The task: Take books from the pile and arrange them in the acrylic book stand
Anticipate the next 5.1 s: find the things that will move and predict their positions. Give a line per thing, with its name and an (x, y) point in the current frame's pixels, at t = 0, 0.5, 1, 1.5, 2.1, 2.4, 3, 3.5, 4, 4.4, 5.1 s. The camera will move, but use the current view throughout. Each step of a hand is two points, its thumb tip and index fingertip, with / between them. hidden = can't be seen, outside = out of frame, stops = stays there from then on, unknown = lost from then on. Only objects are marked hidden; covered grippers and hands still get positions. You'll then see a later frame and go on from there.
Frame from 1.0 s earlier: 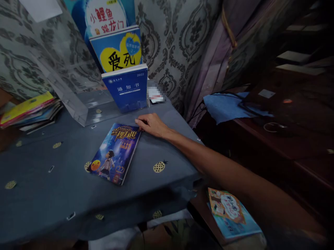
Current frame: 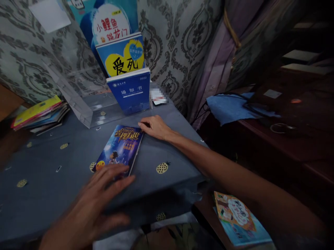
blue-purple paperback with gold title: (120, 149) (122, 141) (120, 140) (121, 141) (121, 142) (120, 142) (120, 141) (121, 140) (121, 141) (120, 142) (119, 144)
left hand: (119, 207)/(123, 177) (130, 165)/(132, 151) (129, 161)/(132, 152) (128, 161)/(134, 151) (130, 164)/(134, 153) (121, 172)/(128, 160) (125, 175)/(135, 161) (133, 148)/(138, 140) (132, 128)/(137, 122) (119, 130)/(120, 125) (110, 133)/(111, 128)
right hand: (139, 124)/(142, 131) (137, 127)/(132, 125) (133, 135)/(131, 132) (131, 149)/(128, 132) (134, 166)/(126, 133) (135, 167)/(127, 133) (133, 167)/(127, 133) (133, 166)/(128, 126) (133, 167)/(128, 125) (134, 167)/(130, 131) (134, 169)/(128, 132)

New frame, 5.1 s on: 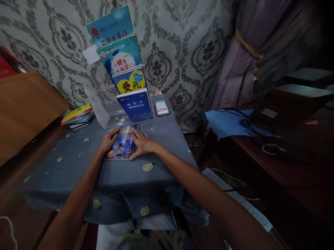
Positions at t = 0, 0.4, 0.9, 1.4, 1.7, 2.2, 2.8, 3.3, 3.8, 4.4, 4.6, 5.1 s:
blue-purple paperback with gold title: (122, 142) (122, 142) (121, 142) (123, 143) (123, 143) (122, 142) (125, 142) (126, 141) (124, 142) (123, 142) (123, 143) (129, 136)
left hand: (118, 134)/(120, 130) (116, 134)/(119, 131) (114, 135)/(118, 132) (117, 135)/(119, 132) (119, 137)/(121, 132) (126, 154)/(133, 146) (127, 157)/(133, 149) (125, 156)/(132, 151) (119, 141)/(121, 135) (114, 134)/(116, 129) (117, 133)/(119, 132) (118, 123)/(121, 124)
right hand: (127, 162)/(130, 135) (127, 162)/(130, 135) (127, 162)/(130, 135) (128, 162)/(131, 135) (128, 162)/(131, 135) (131, 161)/(131, 135) (130, 135)/(134, 127) (132, 135)/(136, 127) (129, 147)/(135, 137) (127, 148)/(134, 136) (128, 146)/(133, 135) (137, 133)/(142, 124)

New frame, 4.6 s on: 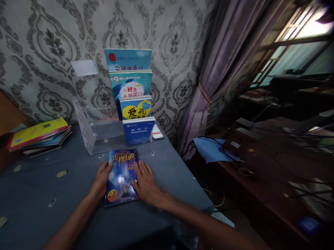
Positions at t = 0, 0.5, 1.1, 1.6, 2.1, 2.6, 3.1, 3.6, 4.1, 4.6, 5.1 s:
blue-purple paperback with gold title: (123, 176) (132, 166) (133, 154) (139, 135) (140, 120) (139, 124) (140, 127) stops
left hand: (114, 162)/(114, 160) (121, 152)/(122, 151) (124, 158)/(120, 156) (127, 141)/(123, 140) (127, 125)/(124, 122) (128, 130)/(126, 127) (129, 133)/(127, 131) (128, 137)/(126, 129) stops
right hand: (131, 181)/(134, 164) (142, 163)/(143, 151) (149, 158)/(147, 154) (150, 140)/(149, 135) (150, 123)/(150, 116) (149, 126)/(149, 124) unknown

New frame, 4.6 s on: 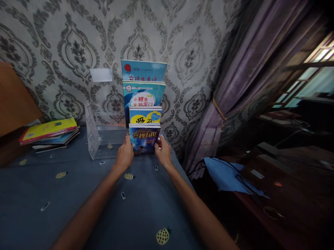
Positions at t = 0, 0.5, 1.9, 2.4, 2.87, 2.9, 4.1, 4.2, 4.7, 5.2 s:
left hand: (130, 145)/(130, 134) (129, 146)/(130, 135) (130, 141)/(131, 129) (130, 141)/(132, 128) (132, 138)/(130, 126) (132, 138)/(130, 126) (125, 143)/(128, 133) (125, 146)/(129, 136) (119, 168)/(128, 161) (119, 175)/(124, 174)
right hand: (156, 144)/(155, 134) (157, 143)/(157, 135) (151, 141)/(155, 128) (151, 141)/(156, 128) (154, 131)/(157, 124) (154, 131)/(157, 124) (155, 144)/(157, 135) (155, 146)/(156, 137) (153, 157)/(152, 150) (147, 161)/(145, 160)

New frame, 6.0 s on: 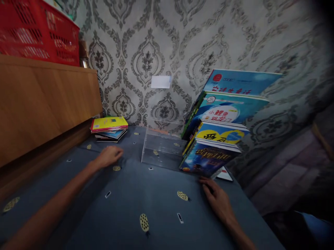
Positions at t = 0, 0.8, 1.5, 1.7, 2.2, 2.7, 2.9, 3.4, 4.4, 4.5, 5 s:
yellow book with red stripe: (110, 123) (110, 124) (108, 127) (107, 131) (107, 151) (115, 192) (116, 182) (120, 175) outside outside (158, 227)
left hand: (122, 152)/(121, 154) (116, 130)/(114, 128) (107, 137)/(109, 136) (105, 142)/(108, 141) (107, 162)/(109, 163) (135, 176)/(137, 172) (130, 180)/(136, 171) (126, 175)/(134, 166) (176, 242)/(175, 214) (175, 238)/(174, 210) (169, 208)/(169, 190)
right hand: (203, 185)/(197, 182) (204, 185)/(197, 182) (203, 185)/(196, 181) (203, 185)/(196, 182) (202, 185)/(195, 181) (202, 187)/(194, 183) (204, 193)/(196, 186) (199, 195)/(193, 190) (181, 217)/(174, 202) (177, 214)/(169, 199) (168, 186)/(160, 179)

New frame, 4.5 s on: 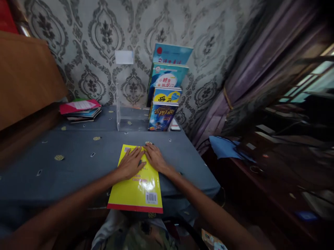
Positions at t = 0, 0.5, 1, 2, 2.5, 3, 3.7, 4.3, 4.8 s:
yellow book with red stripe: (137, 176) (135, 163) (135, 163) (144, 157) (144, 158) (144, 156) (144, 154) (144, 152) (143, 145)
left hand: (145, 162)/(144, 151) (141, 150)/(141, 142) (100, 139)/(97, 134) (141, 147)/(141, 139) (139, 143)/(138, 136) (137, 142)/(137, 135) (132, 139)/(136, 136) (129, 140)/(129, 140) (133, 142)/(129, 144)
right hand: (146, 152)/(142, 147) (140, 140)/(135, 138) (140, 142)/(135, 139) (148, 135)/(143, 133) (148, 139)/(143, 137) (148, 142)/(145, 136) (123, 175)/(118, 166) (131, 184)/(129, 180) (153, 166)/(150, 168)

